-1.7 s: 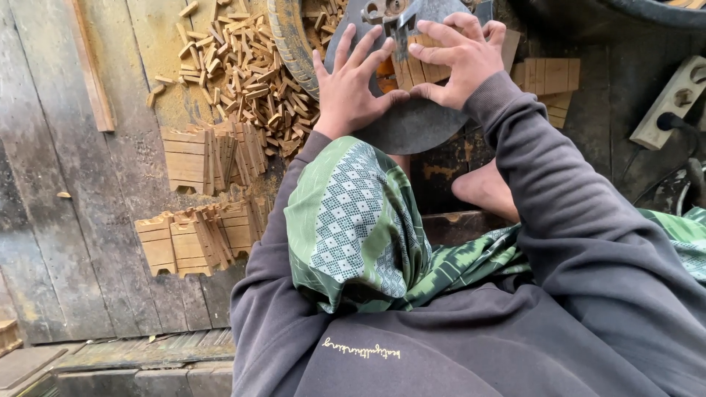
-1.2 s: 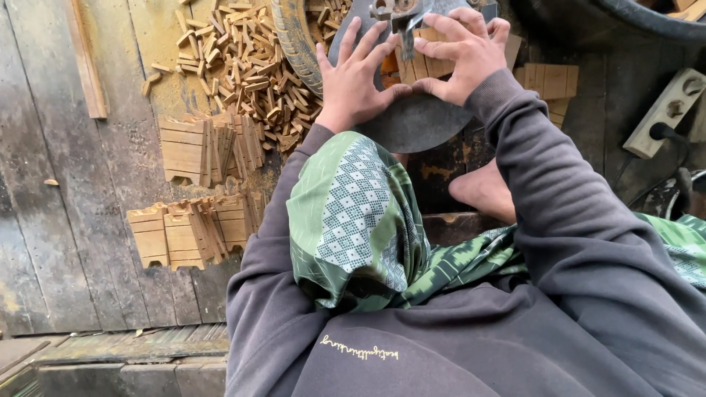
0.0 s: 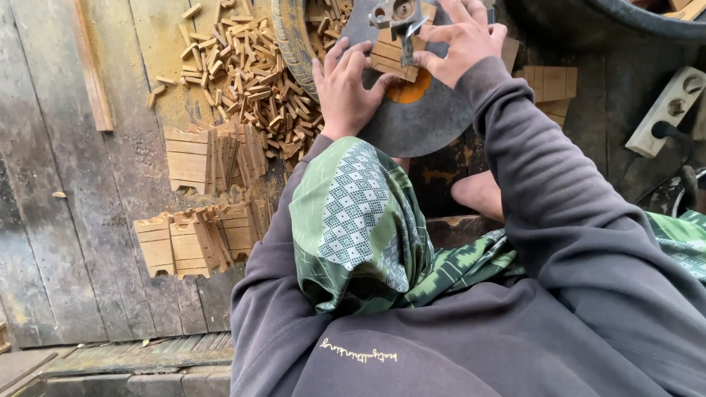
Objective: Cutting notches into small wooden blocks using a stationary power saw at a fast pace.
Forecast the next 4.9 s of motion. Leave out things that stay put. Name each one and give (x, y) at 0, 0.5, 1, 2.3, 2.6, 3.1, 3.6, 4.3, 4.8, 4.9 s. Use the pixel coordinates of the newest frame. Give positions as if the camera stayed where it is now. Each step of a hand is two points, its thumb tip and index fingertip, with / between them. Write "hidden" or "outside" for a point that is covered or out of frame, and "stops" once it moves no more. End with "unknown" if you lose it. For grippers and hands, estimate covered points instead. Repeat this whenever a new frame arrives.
grooved wooden block: (402, 46) (395, 5) (437, 104) (414, 107) (412, 105) (411, 102) (411, 99) (428, 79) (425, 76) (424, 75)
left hand: (396, 76)/(370, 67) (395, 68)/(376, 30) (393, 107)/(390, 93) (402, 119)/(402, 85) (400, 114)/(400, 83) (399, 113)/(398, 82) (398, 109)/(398, 78) (407, 106)/(403, 64) stops
right hand: (416, 56)/(422, 46) (421, 32)/(421, 19) (428, 126)/(447, 104) (400, 131)/(416, 104) (398, 129)/(414, 103) (398, 126)/(413, 100) (398, 124)/(413, 97) (428, 106)/(422, 85) (416, 99)/(420, 78) (415, 98)/(421, 77)

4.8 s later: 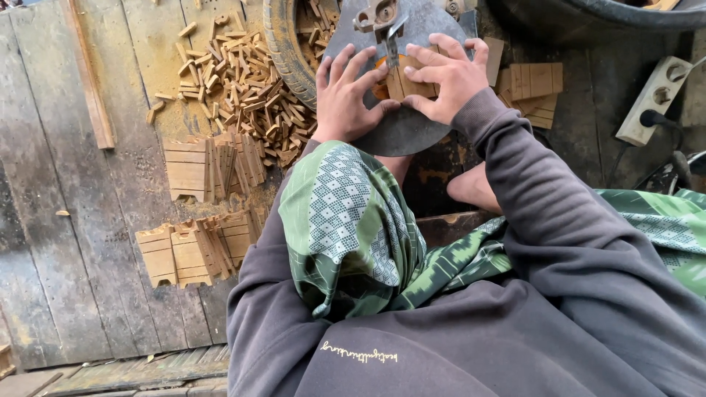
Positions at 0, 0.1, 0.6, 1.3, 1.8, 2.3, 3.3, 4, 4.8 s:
grooved wooden block: (413, 78) (411, 77) (412, 74) (410, 67) (407, 58) (401, 55) (389, 46) (509, 49) (122, 345)
left hand: (396, 104)/(387, 70) (396, 104)/(387, 68) (394, 101)/(387, 64) (394, 96)/(386, 59) (400, 93)/(379, 64) (386, 85)/(372, 76) (381, 77)/(367, 56) (293, 150)/(286, 136) (170, 318)/(78, 342)
right hand: (406, 101)/(409, 80) (405, 100)/(409, 80) (404, 97)/(408, 77) (405, 92)/(406, 71) (407, 77)/(401, 65) (406, 70)/(400, 57) (401, 52)/(401, 47) (521, 59)/outside unknown

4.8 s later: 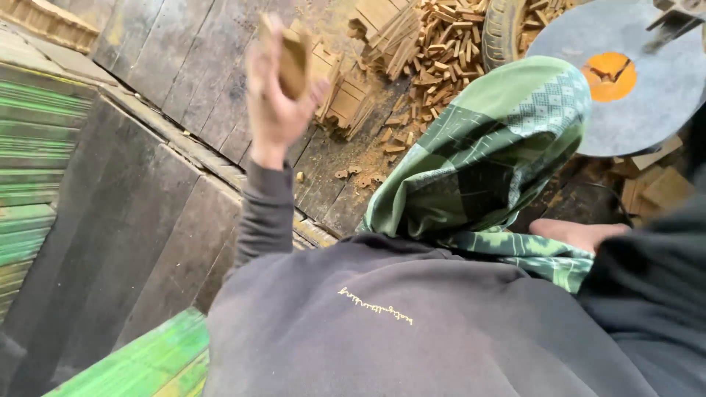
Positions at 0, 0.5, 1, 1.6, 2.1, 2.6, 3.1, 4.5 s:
grooved wooden block: (287, 61) (383, 21) (389, 3) stops
grooved wooden block: (669, 190) (669, 190) (669, 190) (681, 194) outside (603, 113) (593, 109) (588, 104)
left hand: (326, 77)/(273, 23) (398, 45)/outside (417, 27)/outside outside outside (594, 106)/(620, 74) (584, 106)/(616, 77) (582, 95)/(613, 71)

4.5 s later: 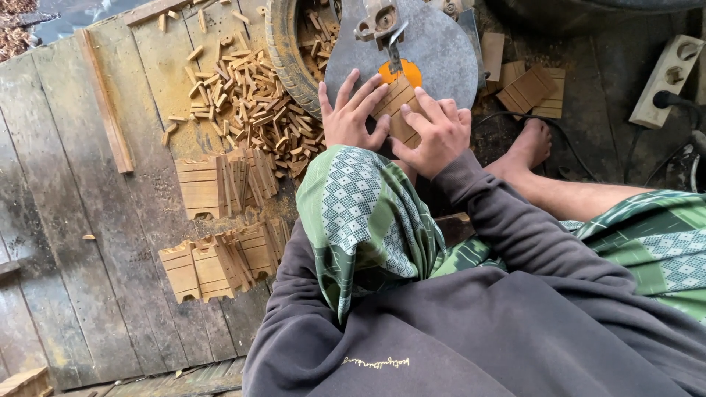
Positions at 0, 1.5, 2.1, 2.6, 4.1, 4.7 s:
grooved wooden block: (400, 110) (421, 87) (421, 84) (419, 82) (417, 73) (416, 70)
left hand: (387, 117)/(388, 85) (409, 118)/(390, 71) (409, 115)/(389, 71) unknown
right hand: (390, 141)/(404, 112) (417, 117)/(418, 85) (416, 116)/(417, 84) (421, 99)/(417, 82) (421, 91)/(413, 73) (420, 87)/(410, 70)

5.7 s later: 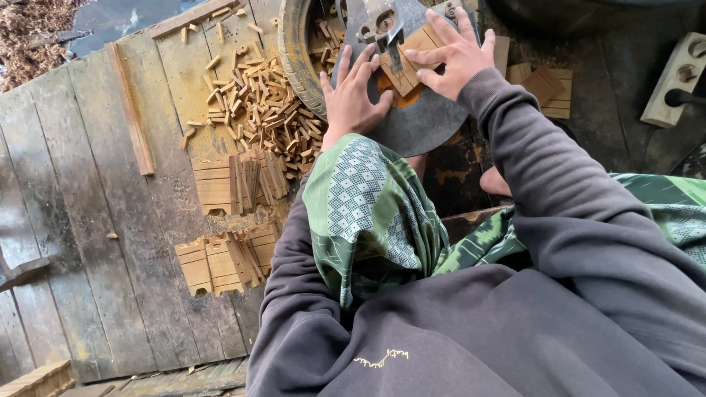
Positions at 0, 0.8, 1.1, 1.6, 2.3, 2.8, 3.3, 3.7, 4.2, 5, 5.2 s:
grooved wooden block: (411, 60) (396, 57) (391, 56) (380, 44) (462, 85) (446, 116) (424, 116) (413, 112) (412, 110) stops
left hand: (391, 94)/(379, 58) (389, 88)/(365, 84) (389, 88)/(364, 85) (387, 84)/(362, 75) (362, 81)/(360, 80) (384, 96)/(370, 79) (396, 115)/(400, 97) (393, 113)/(394, 93) (390, 112)/(393, 92) stops
right hand: (418, 75)/(407, 59) (411, 61)/(406, 46) (407, 57)/(407, 46) (403, 43)/(407, 34) (486, 80)/(468, 69) (438, 141)/(447, 107) (410, 149)/(422, 109) (402, 140)/(412, 107) (400, 139)/(410, 108) stops

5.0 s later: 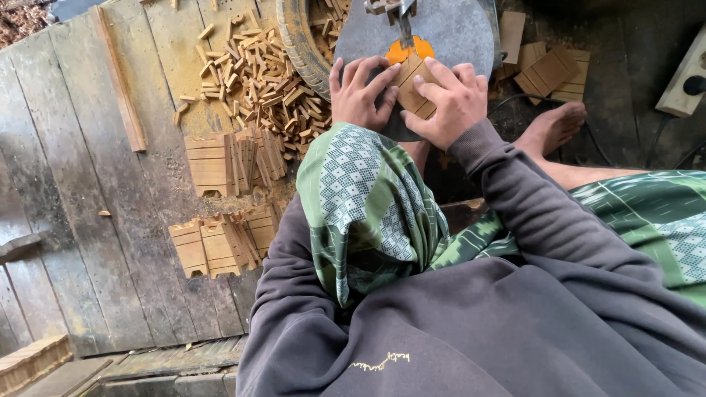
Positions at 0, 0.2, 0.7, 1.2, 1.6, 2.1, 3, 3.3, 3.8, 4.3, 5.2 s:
grooved wooden block: (418, 87) (417, 86) (417, 83) (427, 71) (431, 64) (429, 58) (427, 52) (426, 50) (424, 45) (424, 39) (410, 35)
left hand: (395, 89)/(398, 66) (394, 88)/(397, 66) (396, 87)/(397, 66) (400, 89)/(398, 72) (411, 91)/(401, 52) (411, 88)/(400, 47) (410, 82)/(398, 41) (409, 79)/(397, 38) (409, 76)/(396, 36) (410, 77)/(393, 39) (401, 67)/(380, 73)
right hand: (403, 117)/(417, 85) (402, 117)/(416, 85) (406, 113)/(416, 82) (428, 101)/(423, 74) (431, 90)/(425, 66) (425, 85)/(425, 60) (425, 80)/(421, 53) (424, 76)/(419, 49) (423, 68)/(418, 47) (423, 63)/(417, 43) (420, 48)/(412, 31)

